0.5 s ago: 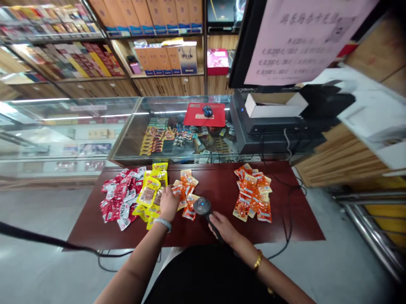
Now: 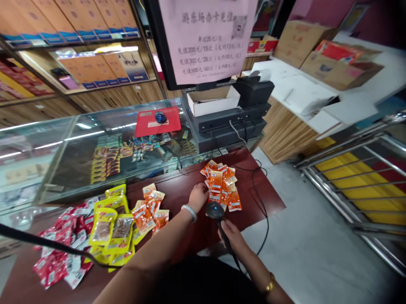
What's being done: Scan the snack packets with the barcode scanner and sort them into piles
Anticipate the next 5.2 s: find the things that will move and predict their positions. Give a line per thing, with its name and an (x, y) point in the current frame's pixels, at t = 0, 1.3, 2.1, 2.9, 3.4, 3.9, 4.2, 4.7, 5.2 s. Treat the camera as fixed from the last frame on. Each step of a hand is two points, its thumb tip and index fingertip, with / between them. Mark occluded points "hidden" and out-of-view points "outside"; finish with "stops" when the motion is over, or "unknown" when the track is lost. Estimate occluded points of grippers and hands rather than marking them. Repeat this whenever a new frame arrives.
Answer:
black handheld barcode scanner: (215, 211) (176, 214) (191, 212) (223, 207) (194, 212) (165, 225) (167, 223) (200, 208) (240, 201)
orange snack packet: (214, 193) (176, 206) (150, 211) (145, 219) (145, 219) hidden hidden hidden hidden
orange snack packet: hidden (211, 206) (211, 206) (212, 198) (176, 201) (155, 210) (143, 215) stops
left hand: (208, 191)/(206, 188) (175, 220)/(173, 215) (167, 214)/(162, 207) (209, 205)/(209, 193) (172, 196)/(177, 198) unknown
right hand: (221, 220)/(220, 228) (182, 221)/(184, 227) (198, 219)/(201, 226) (229, 216)/(229, 225) (201, 221)/(205, 227) (172, 232)/(177, 237) (173, 231)/(179, 237) (207, 216)/(208, 223) (246, 210)/(242, 218)

